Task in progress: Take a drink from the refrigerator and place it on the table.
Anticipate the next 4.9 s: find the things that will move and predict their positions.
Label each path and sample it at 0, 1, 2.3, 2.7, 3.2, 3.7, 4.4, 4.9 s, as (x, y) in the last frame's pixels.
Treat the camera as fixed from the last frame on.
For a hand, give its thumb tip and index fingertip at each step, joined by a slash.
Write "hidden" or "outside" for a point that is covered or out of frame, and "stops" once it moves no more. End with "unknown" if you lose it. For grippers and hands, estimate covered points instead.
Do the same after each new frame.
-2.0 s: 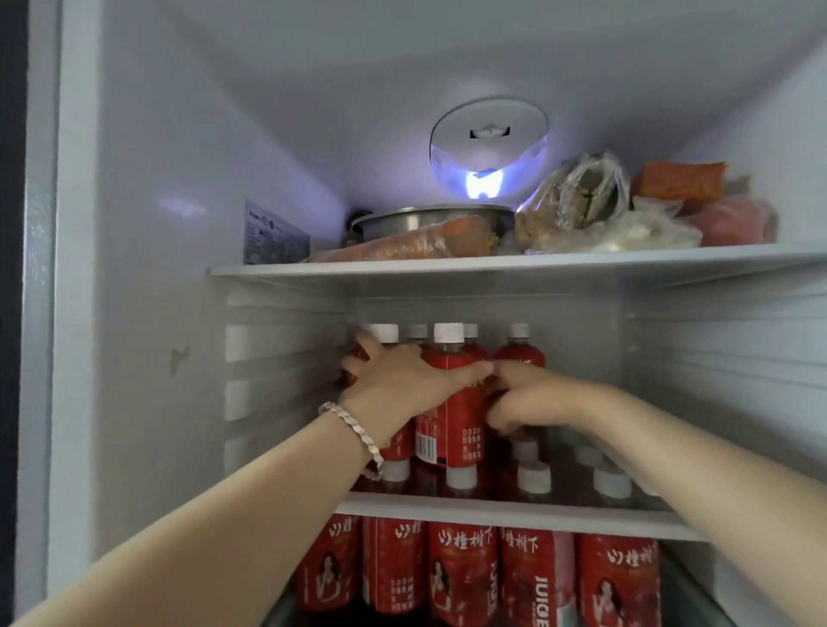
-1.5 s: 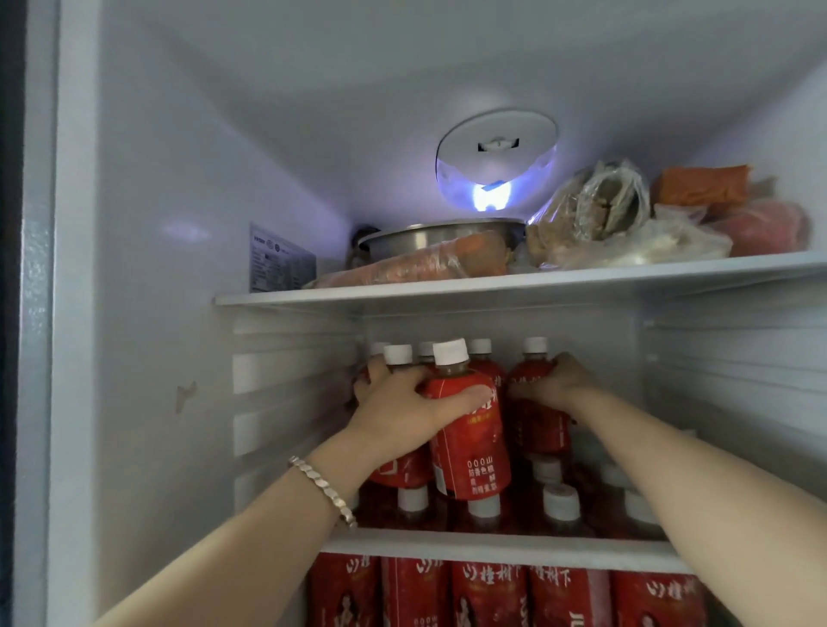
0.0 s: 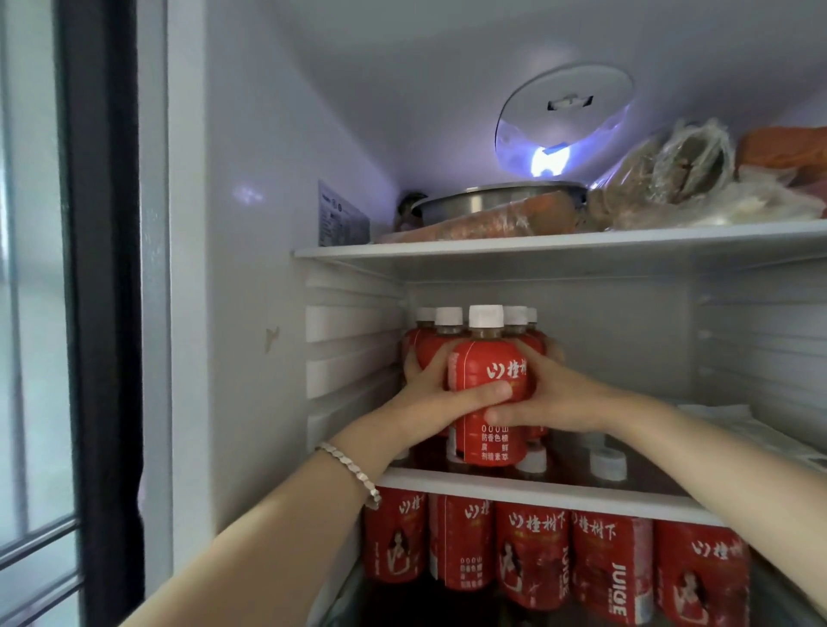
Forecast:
red juice bottle with white cap: (487, 394) (521, 425) hidden hidden hidden hidden hidden hidden
red juice bottle with white cap: (443, 375) (456, 354) hidden hidden hidden hidden hidden hidden
red juice bottle with white cap: (522, 372) (587, 360) hidden hidden hidden hidden hidden hidden
left hand: (506, 382)/(472, 331) (555, 518)/(536, 367) unknown
right hand: (470, 429)/(476, 341) (508, 549)/(521, 359) unknown

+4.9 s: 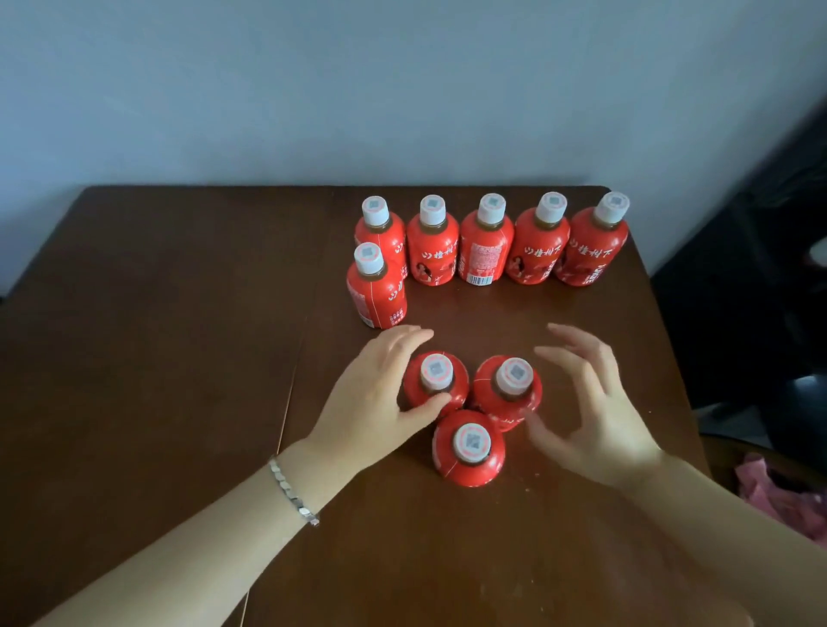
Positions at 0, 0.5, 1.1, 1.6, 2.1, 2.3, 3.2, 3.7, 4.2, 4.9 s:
red juice bottle with white cap: (469, 449) (469, 449) (469, 449) (487, 419) (551, 292) (545, 284) (538, 288) (538, 288) hidden hidden
red juice bottle with white cap: (434, 383) (452, 316) (434, 287) (434, 287) (434, 287) (434, 287) (434, 287) (434, 287) hidden hidden
red juice bottle with white cap: (505, 390) (501, 344) (490, 288) (490, 288) (490, 288) (490, 288) (490, 288) (490, 288) hidden hidden
left hand: (453, 393)/(433, 331) (461, 294)/(453, 279) (421, 278)/(357, 227) (412, 283)/(368, 240) (390, 286)/(369, 249) (391, 286)/(370, 247) (385, 314)/(367, 276) (473, 455)/(437, 453) unknown
right hand: (519, 412)/(524, 348) (481, 341)/(493, 317) (509, 368)/(521, 345) (478, 455)/(457, 392) (538, 264)/(569, 260) (537, 263)/(572, 255) (476, 342)/(470, 345) (597, 571)/(560, 570) unknown

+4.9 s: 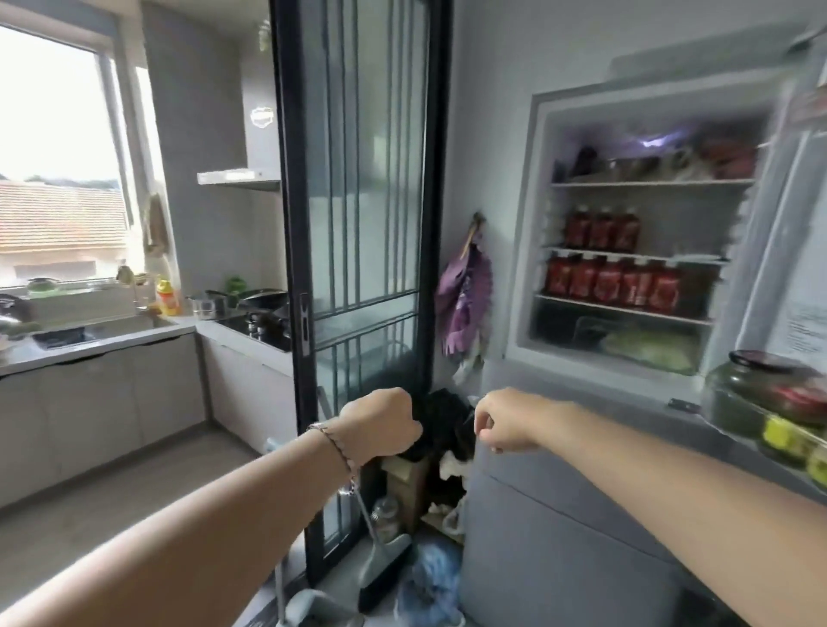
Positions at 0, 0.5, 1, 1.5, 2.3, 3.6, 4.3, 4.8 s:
red juice bottle with white cap: (578, 228) (578, 228) (578, 228) (588, 220) (590, 227) (604, 226) (575, 237) (502, 290)
red juice bottle with white cap: (602, 229) (602, 229) (602, 229) (610, 224) (627, 231) (629, 231) (614, 234) (547, 285)
red juice bottle with white cap: (627, 230) (627, 230) (627, 230) (633, 226) (649, 228) (655, 226) (638, 218) (572, 268)
left hand: (410, 423)/(398, 430) (557, 308)/(550, 317) (605, 239)/(605, 242) (603, 222)/(596, 211) (604, 221)/(600, 209) (617, 213)/(611, 209) (591, 215)/(582, 216) (516, 270)/(509, 265)
right hand: (486, 437)/(479, 448) (614, 310)/(611, 322) (637, 246)/(634, 250) (601, 221)/(627, 215) (615, 225)/(632, 223) (616, 225)/(639, 217) (598, 238)/(625, 219) (538, 287)/(550, 265)

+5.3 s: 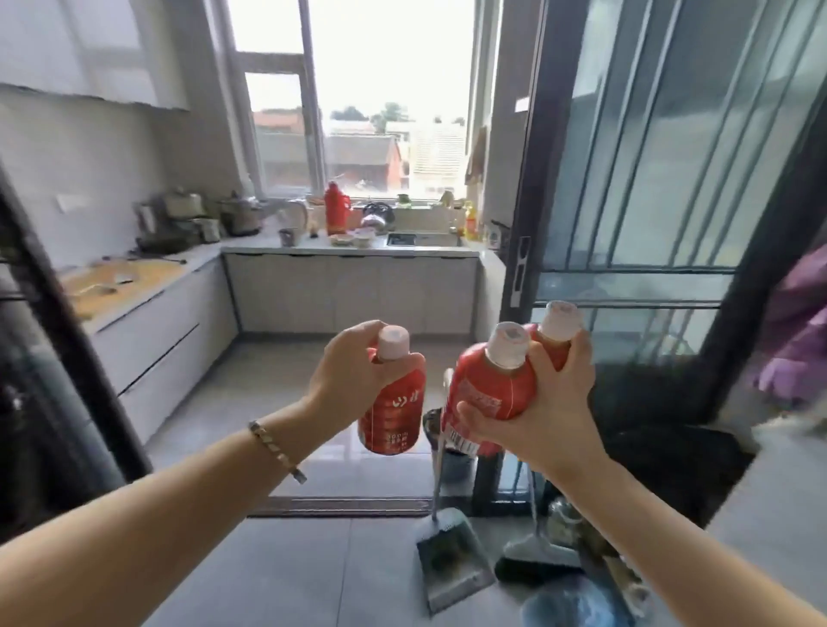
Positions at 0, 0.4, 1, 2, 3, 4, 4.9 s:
red juice bottle with white cap: (392, 394) outside hidden hidden hidden hidden hidden
red juice bottle with white cap: (490, 390) outside hidden hidden hidden hidden hidden
red juice bottle with white cap: (548, 353) outside outside outside outside outside outside
left hand: (423, 359)/(404, 350) outside unknown
right hand: (462, 413)/(505, 336) outside unknown

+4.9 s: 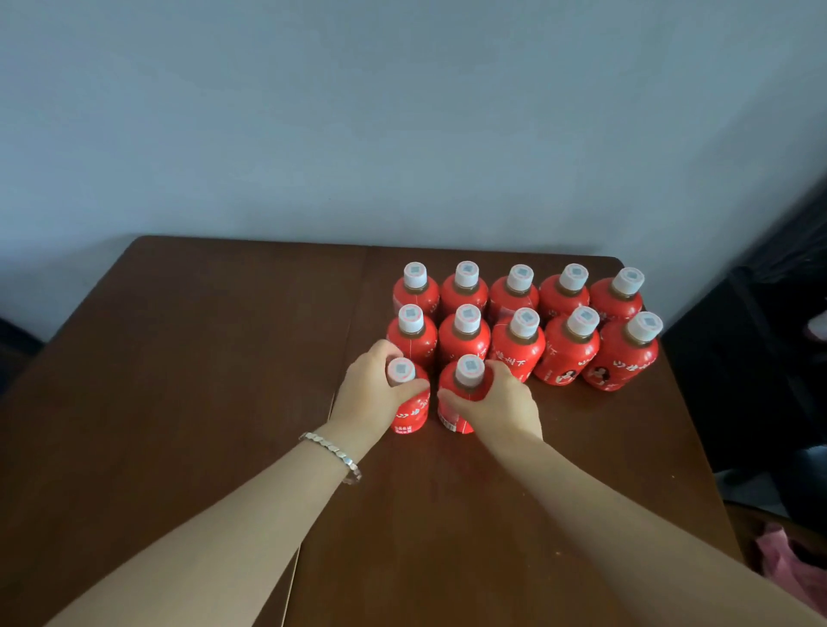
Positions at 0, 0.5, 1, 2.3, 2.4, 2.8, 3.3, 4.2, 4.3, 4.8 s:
left hand: (428, 382)/(404, 366) (404, 347)/(403, 352) (418, 375)/(399, 396) unknown
right hand: (437, 391)/(478, 364) (433, 389)/(476, 361) (478, 415)/(485, 406) unknown

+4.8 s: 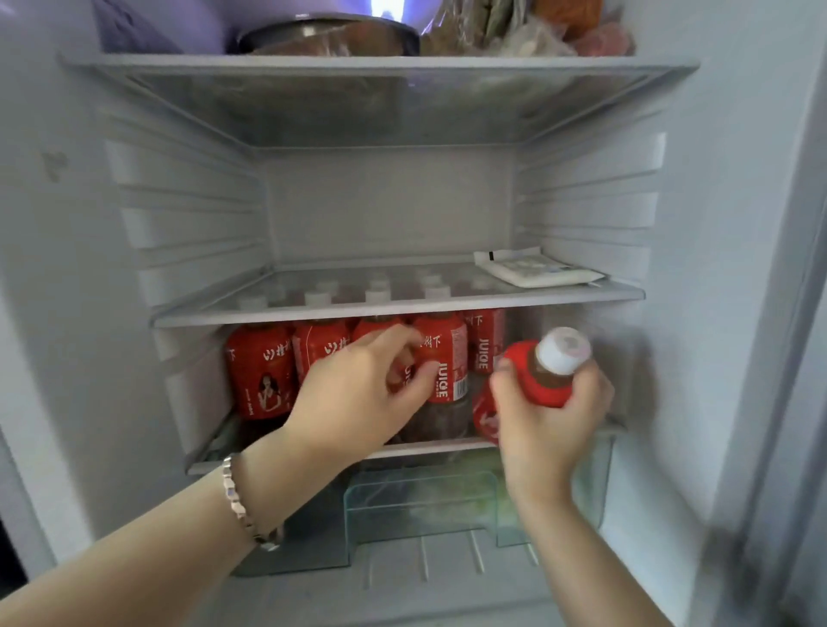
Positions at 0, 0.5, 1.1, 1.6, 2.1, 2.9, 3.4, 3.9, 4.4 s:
red juice bottle with white cap: (527, 385) (336, 423) (334, 424) (341, 423) (338, 424) (261, 568) (177, 572) (183, 577) (199, 569)
red juice bottle with white cap: (441, 353) (440, 354) (476, 366) (466, 378) (463, 402) (383, 483) (325, 470) (328, 478) (342, 479)
red juice bottle with white cap: (380, 349) (380, 349) (380, 349) (380, 349) (380, 349) (380, 349) (381, 357) (429, 368) (452, 377)
left hand: (439, 362)/(430, 336) (374, 350)/(359, 343) (384, 335)/(345, 353) (378, 334)/(348, 351) (375, 336)/(340, 353) (368, 438)/(336, 432) (331, 412)/(290, 421) (337, 425)/(295, 430) (353, 428)/(307, 430)
right hand: (500, 358)/(539, 348) (420, 363)/(452, 313) (437, 351)/(498, 318) (423, 362)/(455, 321) (420, 372)/(427, 368) (334, 531)/(337, 355) (342, 352)/(382, 314) (405, 324)/(443, 316) (475, 323)/(480, 343)

